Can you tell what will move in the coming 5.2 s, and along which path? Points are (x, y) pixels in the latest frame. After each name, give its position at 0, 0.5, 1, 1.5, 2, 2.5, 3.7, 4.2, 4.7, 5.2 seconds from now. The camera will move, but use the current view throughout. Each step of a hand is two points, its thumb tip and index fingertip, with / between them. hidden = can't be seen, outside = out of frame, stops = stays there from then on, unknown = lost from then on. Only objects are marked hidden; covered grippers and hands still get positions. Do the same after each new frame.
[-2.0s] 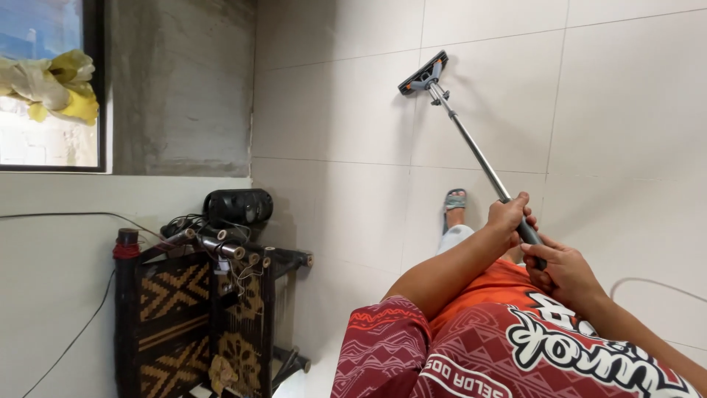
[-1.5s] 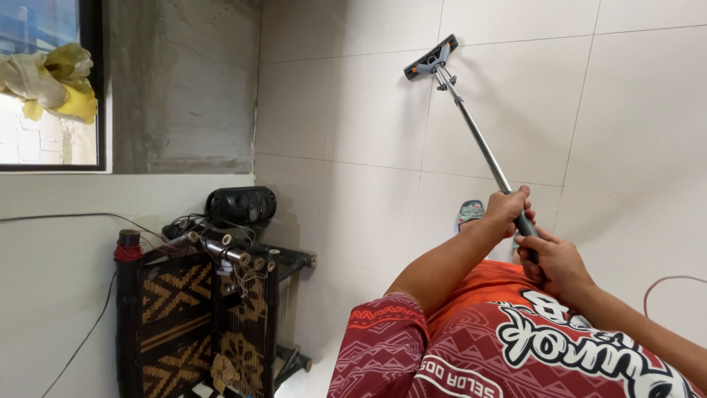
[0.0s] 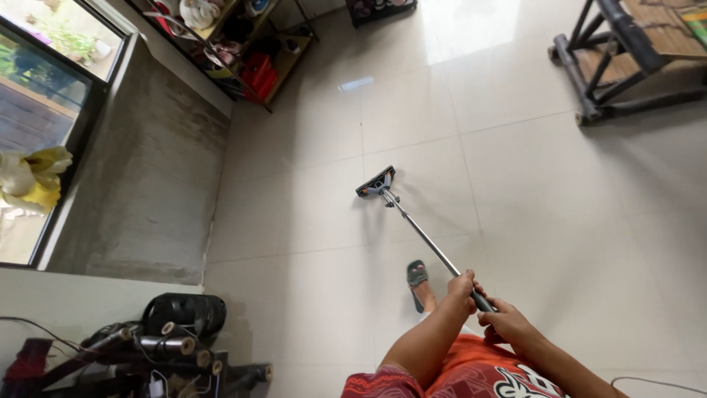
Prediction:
sponge mop with metal handle: (423, 234) (453, 293) (388, 321) (365, 315) (381, 253) (383, 208) (348, 141) (374, 218) (381, 238) (386, 171)
left hand: (470, 270)/(475, 277) (506, 331)/(514, 347) (413, 383)/(417, 392) (391, 396)/outside (414, 331)/(409, 344) (406, 270)/(403, 283) (367, 194)/(364, 203) (402, 291)/(398, 300) (403, 315)/(397, 326) (399, 230)/(394, 242)
right hand: (483, 319)/(477, 302) (514, 390)/(534, 362) outside outside (396, 367)/(396, 365) (391, 309)/(397, 303) (349, 211)/(352, 207) (375, 312)/(384, 305) (375, 337)/(385, 333) (380, 256)/(387, 255)

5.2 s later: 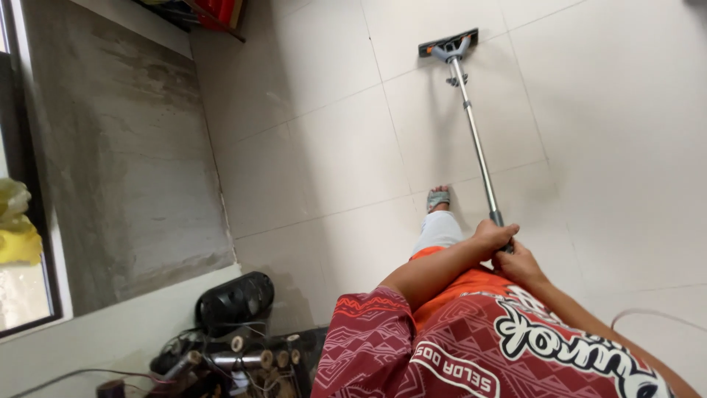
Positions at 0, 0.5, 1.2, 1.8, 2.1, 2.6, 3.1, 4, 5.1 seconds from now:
sponge mop with metal handle: (476, 138) (441, 13) (499, 134) (549, 217) (547, 167) (531, 6) outside (629, 162) outside
left hand: (515, 225)/(505, 237) (477, 78)/(465, 96) (540, 222)/(531, 233) (588, 310)/(576, 320) (580, 255)/(564, 264) (568, 83)/(546, 102) (568, 61)/(552, 80) (671, 259)/(657, 271) outside/(618, 31)
right hand: (491, 258)/(494, 251) (447, 105)/(444, 101) (517, 251)/(519, 243) (562, 338)/(563, 328) (556, 285)/(555, 277) (533, 111)/(532, 106) (545, 85)/(545, 79) (654, 300)/(651, 286) (620, 27)/(619, 21)

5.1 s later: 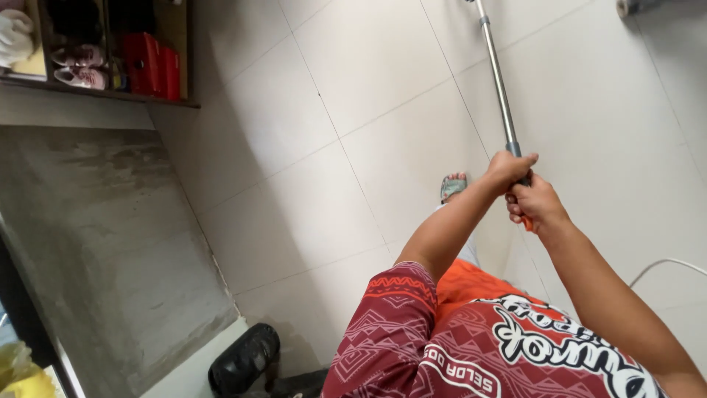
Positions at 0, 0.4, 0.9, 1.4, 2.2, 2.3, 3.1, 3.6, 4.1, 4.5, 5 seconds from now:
sponge mop with metal handle: (496, 72) (471, 3) (456, 140) (447, 237) (408, 56) (398, 23) (388, 109) (416, 232) (403, 188) (361, 65) (318, 3)
left hand: (543, 157)/(521, 167) (513, 78)/(495, 95) (502, 222)/(496, 236) (492, 315)/(489, 328) (453, 135)/(451, 151) (443, 104)/(440, 121) (430, 186)/(429, 199) (464, 297)/(461, 303) (450, 233)/(449, 246) (413, 123)/(414, 139) (368, 71)/(368, 86)
right hand: (510, 191)/(510, 181) (482, 117)/(479, 107) (480, 263)/(485, 242) (472, 354)/(483, 326) (429, 169)/(432, 161) (418, 138)/(420, 131) (410, 221)/(418, 206) (448, 334)/(456, 309) (430, 278)/(428, 272) (391, 161)/(391, 157) (336, 103)/(335, 103)

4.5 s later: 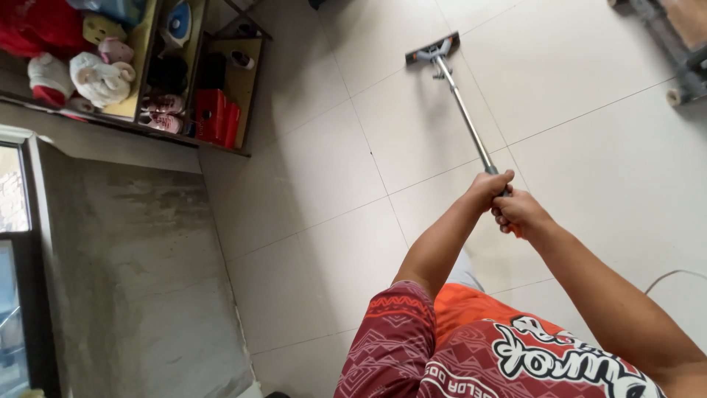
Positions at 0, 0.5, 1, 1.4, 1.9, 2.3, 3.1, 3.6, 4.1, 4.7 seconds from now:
sponge mop with metal handle: (466, 117) (424, 66) (444, 183) (476, 264) (462, 215) (414, 127) (417, 186) (442, 198) (419, 107) (417, 14)
left hand: (513, 172)/(510, 187) (462, 124)/(457, 138) (490, 253)/(487, 264) (537, 336)/(528, 343) (516, 270)/(515, 284) (463, 183)/(463, 196) (467, 248)/(466, 262) (486, 264)/(480, 276) (454, 184)/(444, 192) (453, 79)/(445, 96)
right hand: (495, 205)/(494, 202) (437, 150)/(435, 150) (476, 290)/(477, 282) (528, 378)/(531, 350) (505, 313)/(502, 307) (445, 214)/(443, 211) (451, 280)/(462, 260) (467, 296)/(470, 280) (433, 214)/(437, 207) (432, 117)/(437, 119)

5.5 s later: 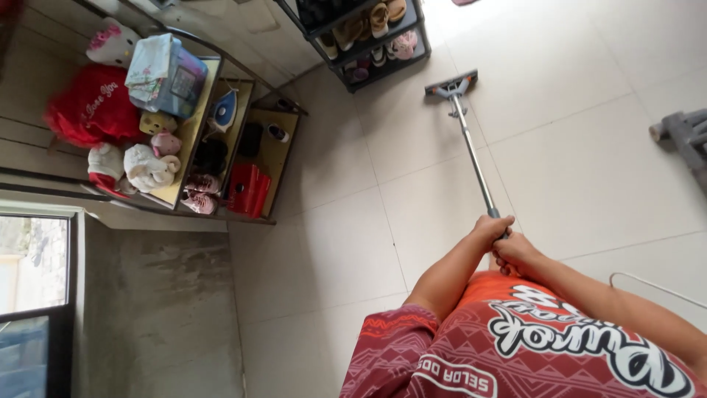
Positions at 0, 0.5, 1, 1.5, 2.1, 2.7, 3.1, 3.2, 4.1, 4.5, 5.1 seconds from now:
sponge mop with metal handle: (474, 157) (461, 240) (523, 292) (627, 332) (605, 228) (534, 85) (538, 121) (543, 139) (625, 252) (620, 163) (596, 171)
left hand: (517, 218)/(509, 229) (503, 314)/(498, 323) (590, 376)/(582, 381) outside (650, 314)/(643, 327) (575, 147)/(562, 162) (583, 195)/(574, 208) (592, 216)/(583, 228) (675, 346)/(666, 357) (670, 229)/(646, 231) (611, 151)/(603, 161)
right hand: (495, 249)/(493, 247) (477, 350)/(480, 343) outside outside (634, 348)/(630, 340) (554, 167)/(550, 163) (560, 219)/(563, 212) (571, 242)/(574, 234) (663, 386)/(664, 377) (637, 247)/(635, 242) (587, 141)/(597, 139)

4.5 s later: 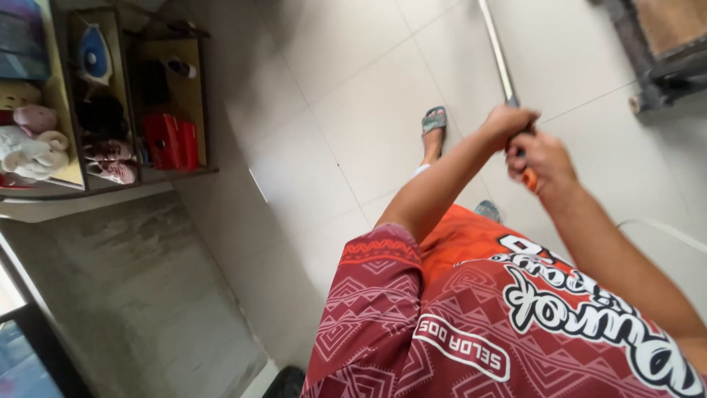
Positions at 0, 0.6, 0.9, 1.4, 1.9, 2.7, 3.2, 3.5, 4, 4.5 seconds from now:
sponge mop with metal handle: (497, 50) (482, 61) (508, 38) (528, 126) (460, 231) (464, 368) outside (485, 376) (451, 272) (449, 316)
left hand: (542, 119)/(527, 122) (502, 30)/(495, 44) (531, 78)/(524, 89) (568, 217)/(555, 224) (492, 293)/(486, 295) outside outside outside (480, 317)/(478, 328) (478, 354)/(473, 358)
right hand: (513, 145)/(512, 140) (466, 27)/(477, 21) (503, 92)/(511, 91) (542, 241)/(544, 231) (468, 312)/(468, 306) outside outside outside (464, 345)/(472, 326) outside/(469, 383)

